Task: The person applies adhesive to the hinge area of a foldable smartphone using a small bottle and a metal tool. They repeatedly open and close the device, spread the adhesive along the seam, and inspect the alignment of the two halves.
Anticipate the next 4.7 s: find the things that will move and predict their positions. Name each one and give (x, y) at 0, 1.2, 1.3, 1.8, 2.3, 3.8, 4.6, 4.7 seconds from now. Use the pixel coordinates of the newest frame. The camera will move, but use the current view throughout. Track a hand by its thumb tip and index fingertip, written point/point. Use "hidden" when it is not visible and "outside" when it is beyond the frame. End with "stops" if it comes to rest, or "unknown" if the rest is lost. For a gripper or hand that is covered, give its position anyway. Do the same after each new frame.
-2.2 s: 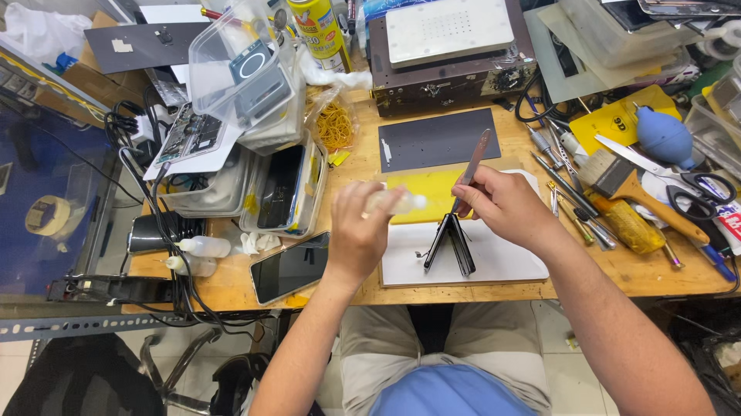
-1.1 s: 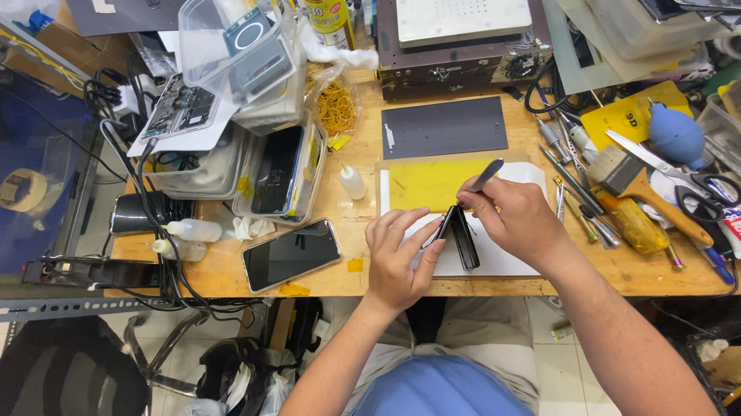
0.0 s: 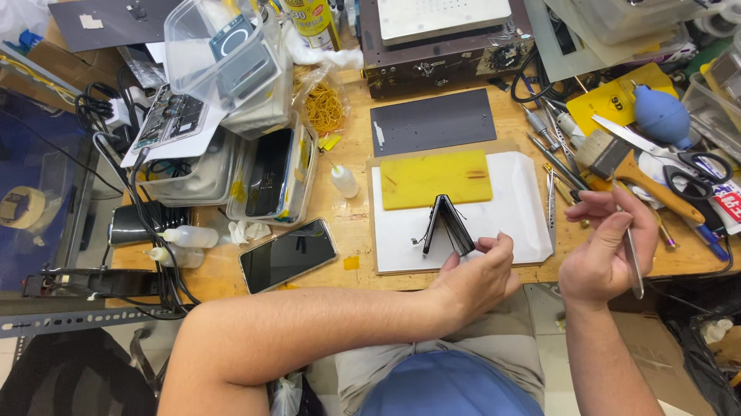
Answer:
small translucent squeeze bottle with needle tip: (344, 180) (344, 180) (344, 180) (344, 180) (344, 180) (375, 196) (381, 198) (382, 198)
black foldable smartphone: (446, 228) (431, 228) stops
flat metal scalpel: (628, 243) (480, 274) (481, 266) (477, 281) (554, 168) (455, 165) (455, 157) (455, 157)
left hand: (456, 252)/(499, 260) (413, 249)/(408, 271) (413, 240)/(402, 269) (414, 244)/(384, 230) (356, 207)/(311, 182) (384, 203)/(374, 180) (385, 202)/(396, 185) (384, 201)/(397, 185)
right hand: (625, 214)/(617, 194) (447, 268)/(463, 241) (452, 254)/(462, 235) (446, 261)/(459, 249) (520, 154)/(516, 140) (443, 177)/(442, 179) stops

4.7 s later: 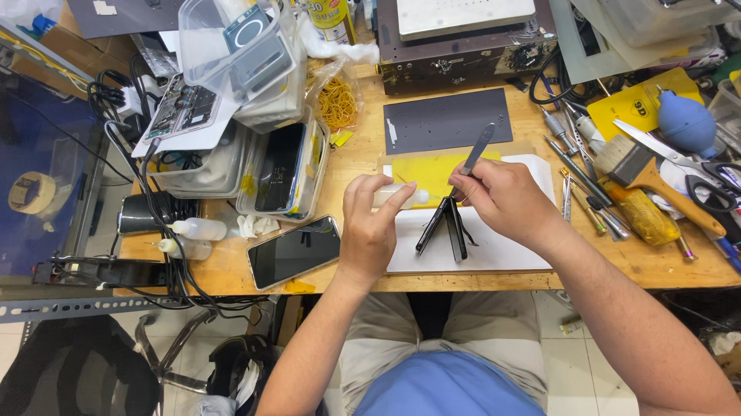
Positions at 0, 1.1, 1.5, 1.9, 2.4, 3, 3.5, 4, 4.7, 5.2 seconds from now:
small translucent squeeze bottle with needle tip: (397, 198) (351, 196) stops
flat metal scalpel: (474, 158) (475, 175) (478, 179) (475, 181) (472, 173) (474, 179) (476, 180) (474, 181) (547, 207) (574, 212)
left hand: (398, 200)/(413, 185) (362, 202)/(327, 177) (427, 236)/(428, 227) (430, 242)/(431, 232) (431, 243)/(430, 233) (431, 245)/(430, 231) (430, 245)/(431, 231) (430, 245)/(431, 231) (429, 257)/(416, 229) (424, 262)/(414, 245)
right hand: (460, 175)/(458, 180) (459, 183)/(455, 184) (462, 185)/(456, 187) (459, 186)/(454, 187) (457, 183)/(454, 186) (458, 184)/(454, 185) (460, 184)/(456, 187) (458, 185)/(456, 188) (534, 182)/(528, 168) (590, 195)/(565, 178)

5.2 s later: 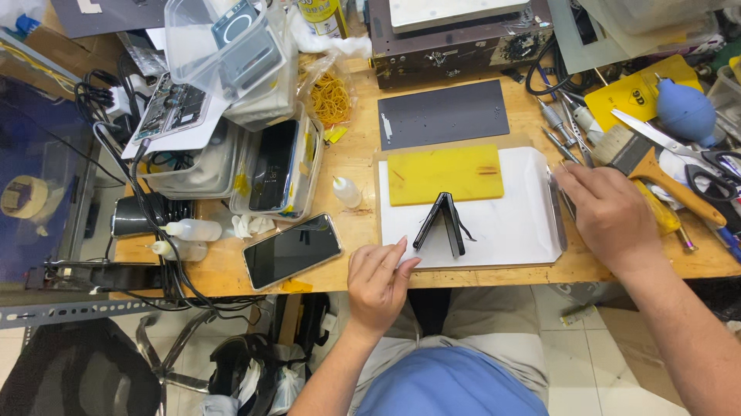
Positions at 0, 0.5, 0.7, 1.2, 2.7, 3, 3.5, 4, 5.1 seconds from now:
black foldable smartphone: (442, 224) (439, 225) (440, 217) (426, 206) (444, 210) stops
left hand: (416, 258)/(406, 241) (419, 253)/(413, 241) (420, 245)/(417, 239) (386, 208)/(383, 201) (424, 240)/(416, 233) (421, 235)/(416, 235) (419, 234)/(415, 234) (419, 235)/(416, 235) (408, 233)/(407, 231)
right hand: (584, 187)/(558, 170) (450, 259)/(468, 252) (460, 249)/(465, 246) (468, 225)/(470, 224) (461, 238)/(459, 229) (457, 237)/(454, 231) (455, 236)/(452, 232) (454, 236)/(450, 231) (455, 107)/(448, 101)

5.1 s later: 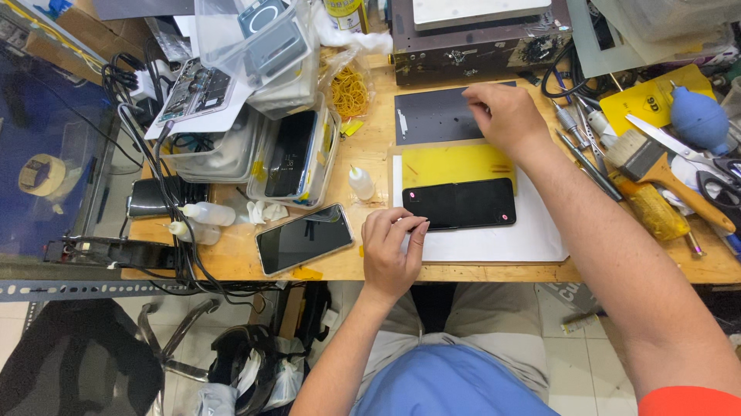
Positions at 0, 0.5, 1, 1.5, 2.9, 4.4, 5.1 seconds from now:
left hand: (424, 223)/(423, 222) (452, 227)/(450, 184) (449, 227)/(448, 186) (449, 226)/(440, 203) (437, 218)/(428, 200) (384, 230)/(397, 215) (388, 222)/(404, 213)
right hand: (473, 105)/(466, 98) (472, 179)/(464, 174) (458, 187)/(459, 183) (458, 189)/(461, 183) (469, 112)/(467, 107) (425, 228)/(411, 217) (524, 217)/(523, 203)

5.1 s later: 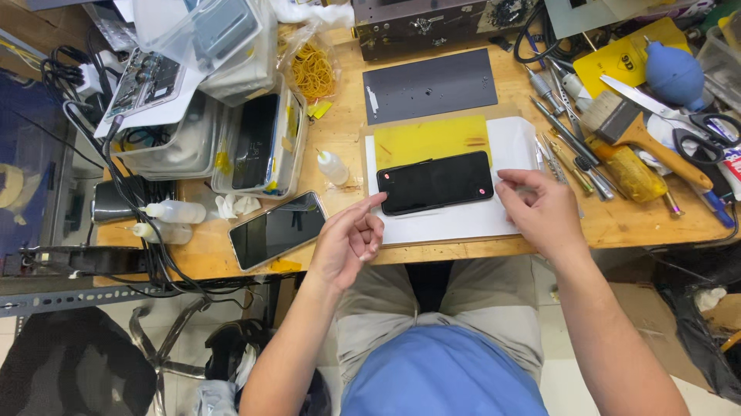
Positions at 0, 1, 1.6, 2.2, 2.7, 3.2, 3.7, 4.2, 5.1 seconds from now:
small translucent squeeze bottle with needle tip: (332, 168) (436, 159) (519, 201) (496, 202) (505, 200) (555, 195) (517, 188) (489, 172) (540, 165)
left hand: (365, 205)/(382, 194) (464, 173)/(432, 144) (391, 217)/(378, 150) (390, 215)/(380, 167) (389, 216)/(381, 166) (388, 217)/(384, 166) (390, 218)/(373, 158) (386, 216)/(374, 148) (388, 218)/(374, 148)
right hand: (503, 188)/(502, 174) (456, 205)/(486, 140) (520, 216)/(521, 182) (496, 214)/(492, 184) (505, 213)/(501, 186) (553, 212)/(555, 179) (508, 199)/(520, 171) (482, 181)/(486, 154) (532, 178)/(542, 148)

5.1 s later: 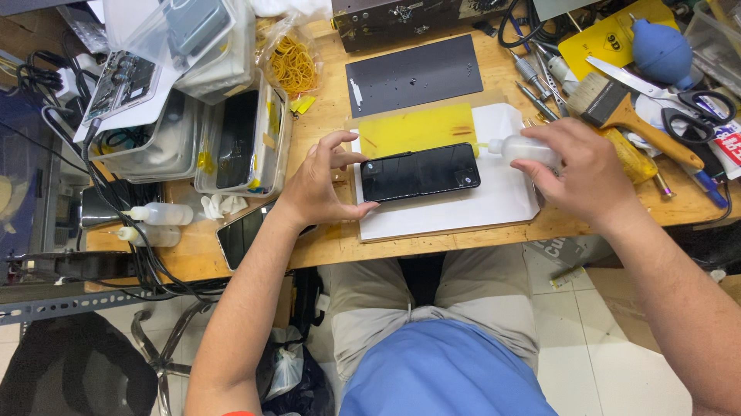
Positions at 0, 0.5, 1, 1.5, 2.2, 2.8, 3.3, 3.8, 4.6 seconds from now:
small translucent squeeze bottle with needle tip: (524, 151) (490, 194) (481, 192) (490, 185) (303, 122) (307, 128) stops
shiny metal scalpel: (523, 144) (523, 144) (523, 144) (523, 144) (523, 144) (547, 191) (553, 182) (590, 224) (448, 266)
left hand: (374, 211)/(355, 140) (375, 210)/(359, 150) (374, 211)/(359, 150) (394, 203)/(380, 174) (320, 130)/(286, 96) (385, 207)/(347, 155) (376, 215)/(357, 154) (395, 209)/(383, 140) (393, 205)/(390, 133)
right hand: (517, 164)/(526, 133) (488, 209)/(486, 176) (479, 205)/(475, 176) (491, 203)/(495, 164) (554, 189)/(558, 186) (574, 191)/(579, 199) (589, 192)/(593, 188) (581, 195)/(598, 188) (446, 238)/(436, 235)

